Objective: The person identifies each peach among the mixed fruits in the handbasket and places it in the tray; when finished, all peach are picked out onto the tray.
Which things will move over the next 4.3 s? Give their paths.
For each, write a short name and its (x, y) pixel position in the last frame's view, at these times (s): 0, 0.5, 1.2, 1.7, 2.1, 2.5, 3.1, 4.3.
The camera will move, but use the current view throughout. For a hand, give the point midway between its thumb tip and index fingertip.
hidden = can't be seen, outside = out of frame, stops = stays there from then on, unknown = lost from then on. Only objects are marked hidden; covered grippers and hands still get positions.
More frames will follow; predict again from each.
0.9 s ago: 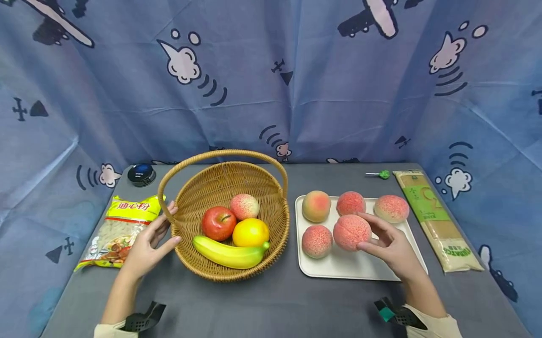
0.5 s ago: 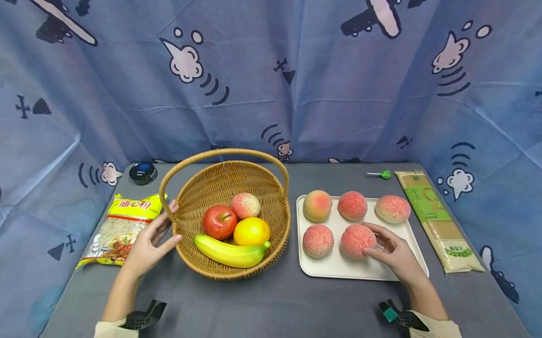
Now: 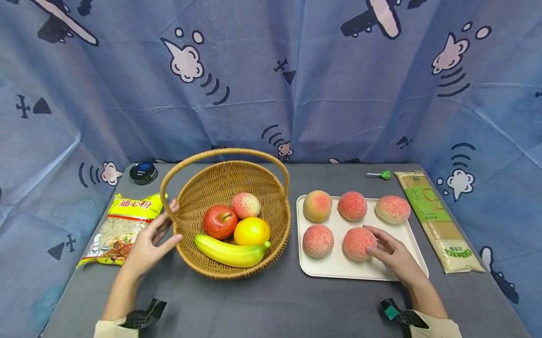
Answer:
red and cream speckled peach: (246, 207) (246, 207) (246, 207) (246, 207) (246, 207) (246, 207) (245, 206) (234, 193)
right hand: (373, 236) (375, 235) (345, 227) (272, 208) (236, 185) (238, 188) (245, 198) (241, 189)

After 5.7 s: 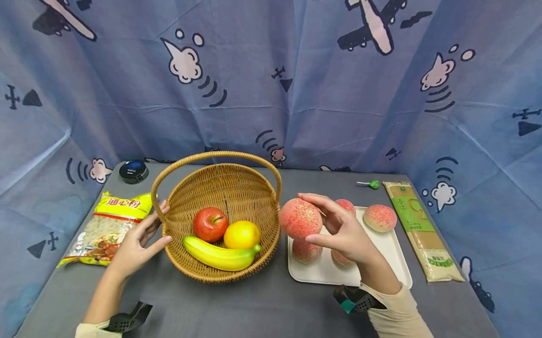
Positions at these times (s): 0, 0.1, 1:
red and cream speckled peach: (300, 219) (316, 221) (384, 250)
right hand: (313, 217) (329, 218) (395, 245)

